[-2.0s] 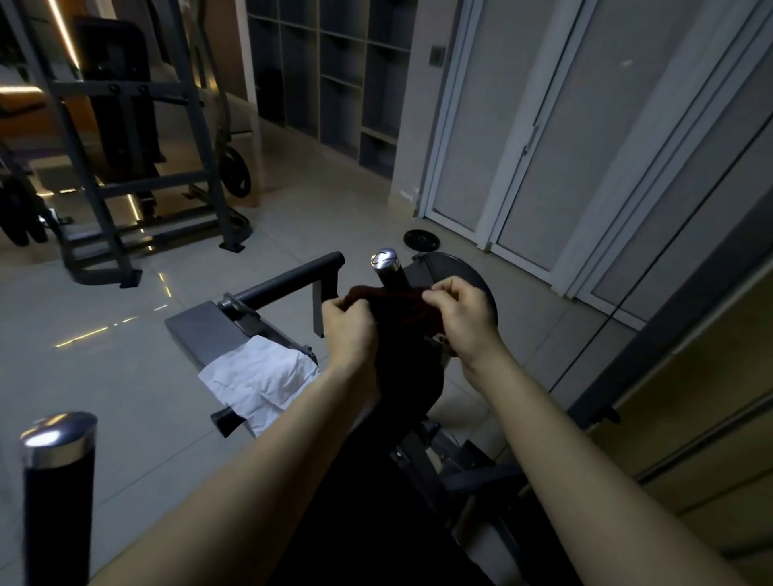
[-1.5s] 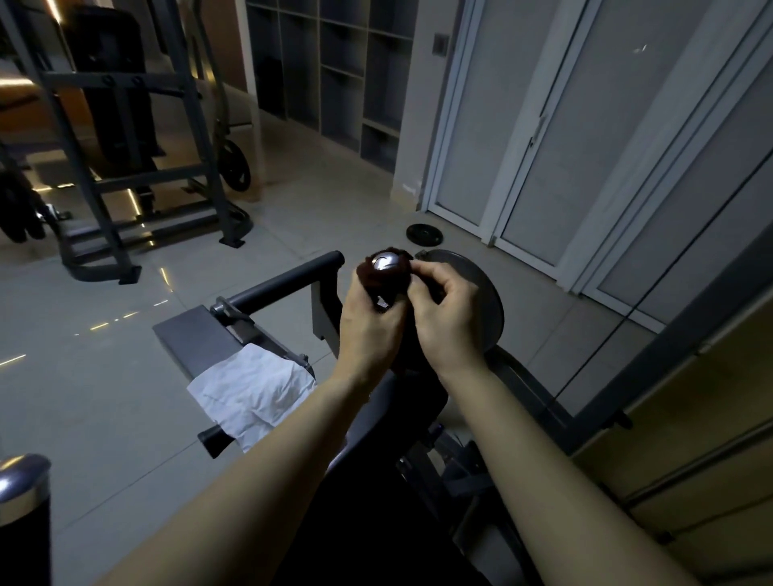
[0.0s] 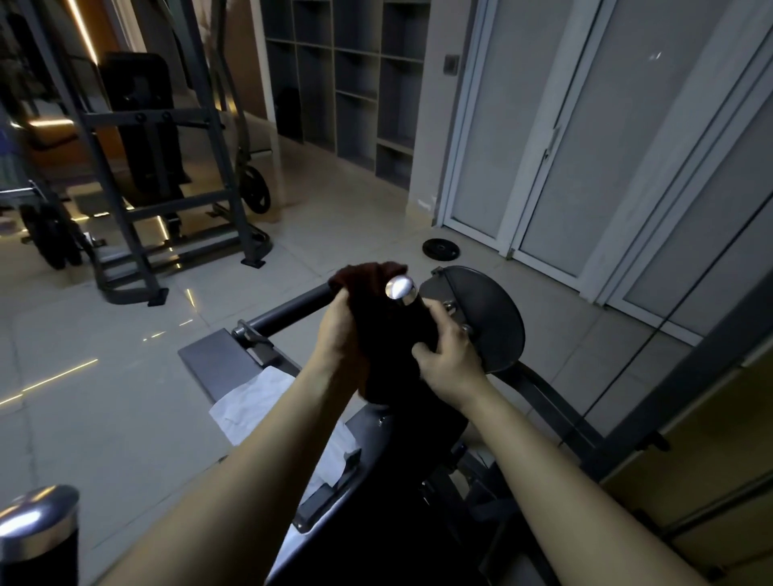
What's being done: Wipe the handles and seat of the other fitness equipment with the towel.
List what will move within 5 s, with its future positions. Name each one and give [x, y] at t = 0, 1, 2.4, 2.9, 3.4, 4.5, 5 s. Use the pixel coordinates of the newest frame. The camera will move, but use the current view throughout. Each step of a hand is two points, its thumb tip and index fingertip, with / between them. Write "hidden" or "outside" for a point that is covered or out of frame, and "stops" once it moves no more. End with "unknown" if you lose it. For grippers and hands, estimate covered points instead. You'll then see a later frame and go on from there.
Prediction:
dark red towel: [379, 326] [381, 344] hidden [402, 336] [376, 345] [416, 324] [401, 307]
left hand: [367, 279]/[392, 286] [414, 268]/[404, 279] unknown
right hand: [425, 349]/[412, 317] [419, 367]/[427, 344] [420, 363]/[424, 343] [413, 371]/[423, 346] [414, 376]/[420, 343] [455, 307]/[459, 323] [434, 277]/[428, 276]

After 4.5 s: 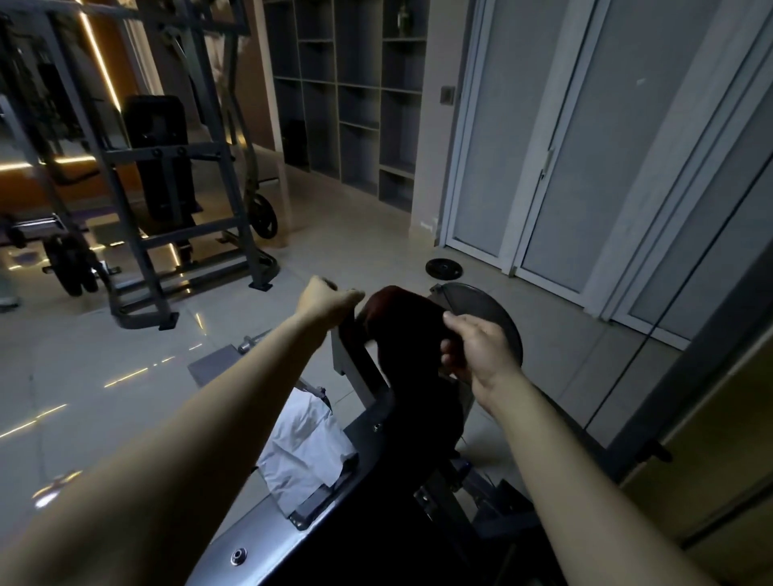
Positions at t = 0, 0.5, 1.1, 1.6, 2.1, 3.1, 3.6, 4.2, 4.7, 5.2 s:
dark red towel: [406, 332] [392, 317] [411, 337] [414, 353] [415, 346] [420, 354] [400, 336] [393, 337] [434, 362] [407, 345]
right hand: [442, 316]/[445, 331] [422, 290]/[416, 289] [420, 288]/[421, 310] [432, 320]/[434, 348] [418, 305]/[415, 305] [429, 362]/[441, 351] [411, 337]/[409, 305] [390, 324]/[400, 308] [431, 360]/[432, 346] [413, 347]/[419, 322]

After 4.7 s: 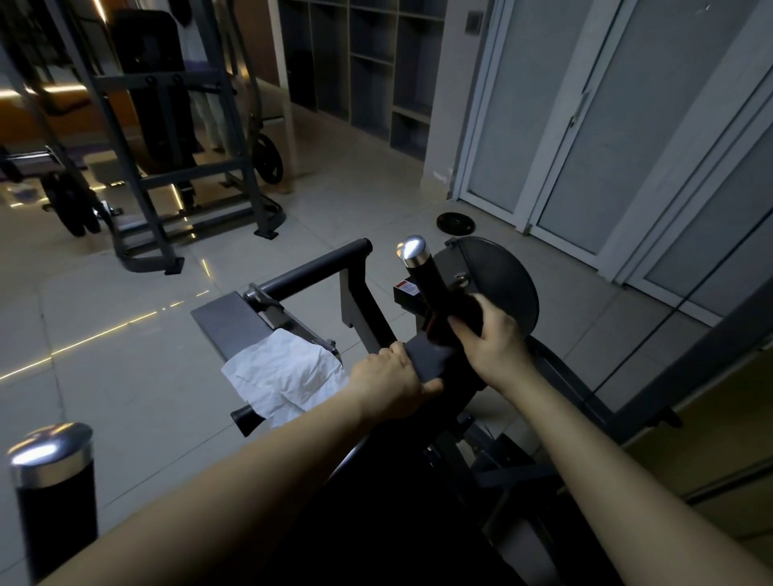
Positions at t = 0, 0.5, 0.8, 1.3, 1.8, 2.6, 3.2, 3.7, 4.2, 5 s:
dark red towel: [454, 320] [426, 300] [474, 323] [388, 292] [435, 332] [434, 321] [470, 386] [470, 476] [401, 555] outside
left hand: [441, 377]/[398, 351] [445, 377]/[398, 352] [453, 343]/[425, 325] [400, 281]/[402, 274] [444, 316]/[438, 313] [445, 307]/[451, 314] [478, 375]/[468, 367] [456, 457]/[478, 459] [375, 577]/[398, 540] outside/[311, 559]
right hand: [451, 318]/[452, 302] [432, 304]/[440, 276] [475, 318]/[471, 316] [456, 305]/[447, 287] [460, 317]/[448, 291] [467, 308]/[449, 299] [458, 321]/[449, 306] [489, 469]/[471, 471] [395, 539]/[382, 534] outside/[417, 571]

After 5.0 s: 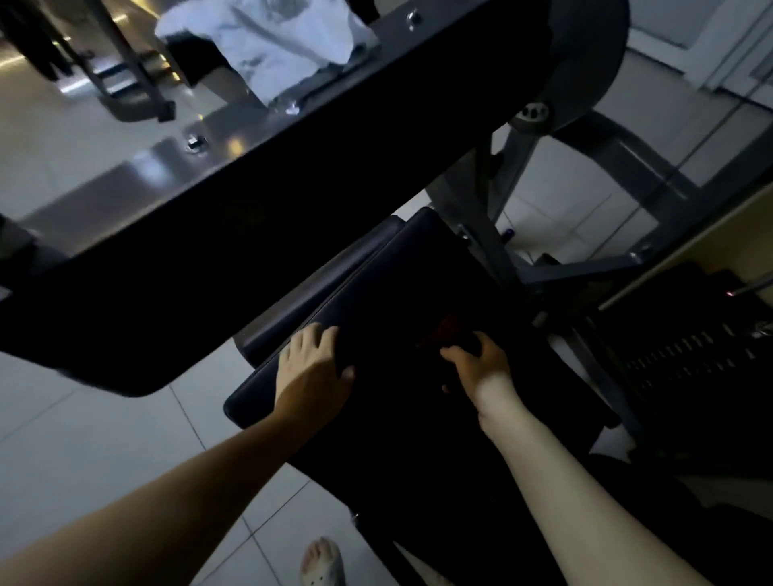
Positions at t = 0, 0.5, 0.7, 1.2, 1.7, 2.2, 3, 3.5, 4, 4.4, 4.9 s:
dark red towel: [454, 342] [442, 285] [420, 280] [432, 225] [409, 227] [348, 302] [398, 249] [307, 351] [262, 402] [272, 386] [371, 334]
left hand: [354, 366]/[335, 324] [385, 376]/[326, 317] [385, 377]/[326, 318] [383, 375]/[326, 326] [377, 372]/[324, 328] [370, 370]/[326, 329] [298, 379]/[292, 345] [244, 365]/[265, 363] [237, 387]/[255, 383] [238, 386]/[256, 388] [263, 382]/[248, 369]
right hand: [447, 345]/[451, 330] [449, 304]/[453, 281] [418, 301]/[425, 284] [437, 242]/[445, 225] [422, 233]/[423, 217] [369, 307]/[362, 287] [401, 262]/[415, 242] [327, 356]/[320, 335] [278, 408]/[269, 385] [282, 397]/[280, 370] [372, 348]/[383, 328]

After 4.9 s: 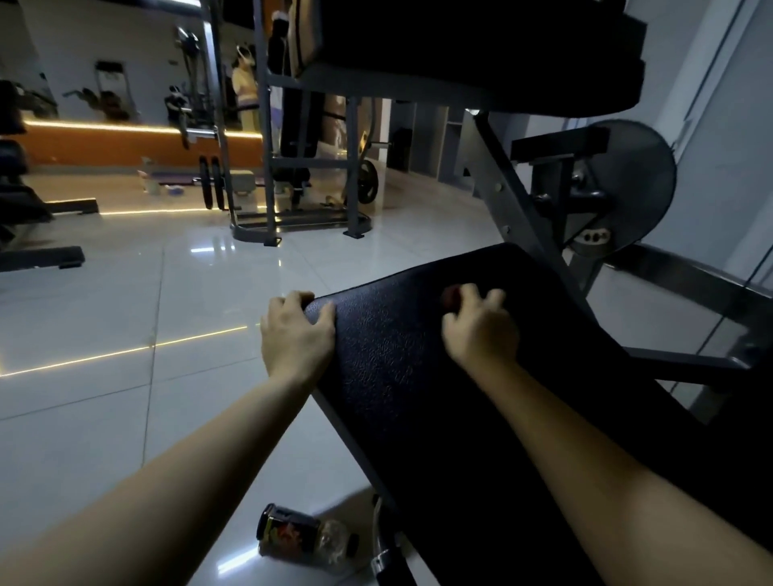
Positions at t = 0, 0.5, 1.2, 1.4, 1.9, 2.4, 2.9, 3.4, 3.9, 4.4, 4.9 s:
dark red towel: [455, 300] [355, 352] [497, 306] [422, 318] [563, 295] [579, 295] [591, 304] [470, 308] [512, 290] [610, 333] [624, 357]
left hand: [329, 301]/[313, 297] [321, 307]/[311, 297] [325, 305]/[311, 305] [346, 308]/[337, 294] [449, 326]/[434, 292] [453, 309]/[431, 296] [454, 309]/[431, 294] [450, 309]/[429, 295] stops
right hand: [453, 314]/[468, 299] [367, 363]/[379, 342] [491, 318]/[504, 310] [420, 331]/[432, 321] [563, 301]/[580, 298] [579, 296]/[592, 306] [594, 308]/[613, 311] [476, 317]/[487, 318] [509, 298]/[521, 297] [607, 339]/[638, 340] [620, 365]/[644, 365]

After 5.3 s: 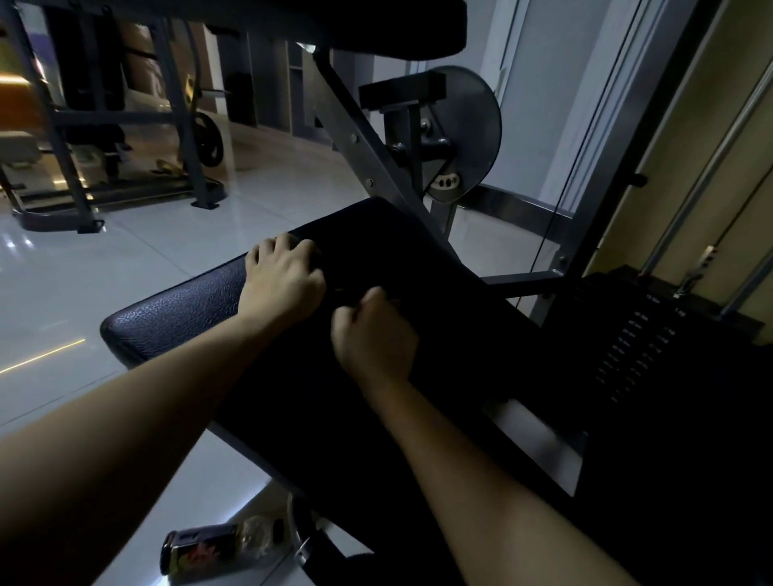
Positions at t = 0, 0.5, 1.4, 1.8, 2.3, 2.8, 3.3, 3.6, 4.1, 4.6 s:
dark red towel: [345, 301] [373, 298] [431, 314] [329, 376] [362, 394] [372, 416] [398, 399] [444, 352] [453, 383] [457, 414]
left hand: [316, 270]/[313, 260] [301, 257]/[316, 265] [325, 313]/[313, 274] [322, 317]/[310, 273] [320, 317]/[309, 276] [321, 317]/[308, 278] [320, 319]/[306, 279] [322, 318]/[308, 278] [322, 317]/[308, 285] [370, 354]/[365, 310]
right hand: [349, 310]/[364, 309] [378, 313]/[389, 306] [430, 322]/[448, 316] [332, 394]/[349, 376] [356, 409]/[375, 391] [368, 424]/[380, 409] [396, 405]/[412, 393] [442, 358]/[455, 352] [452, 393]/[465, 387] [444, 421]/[458, 409]

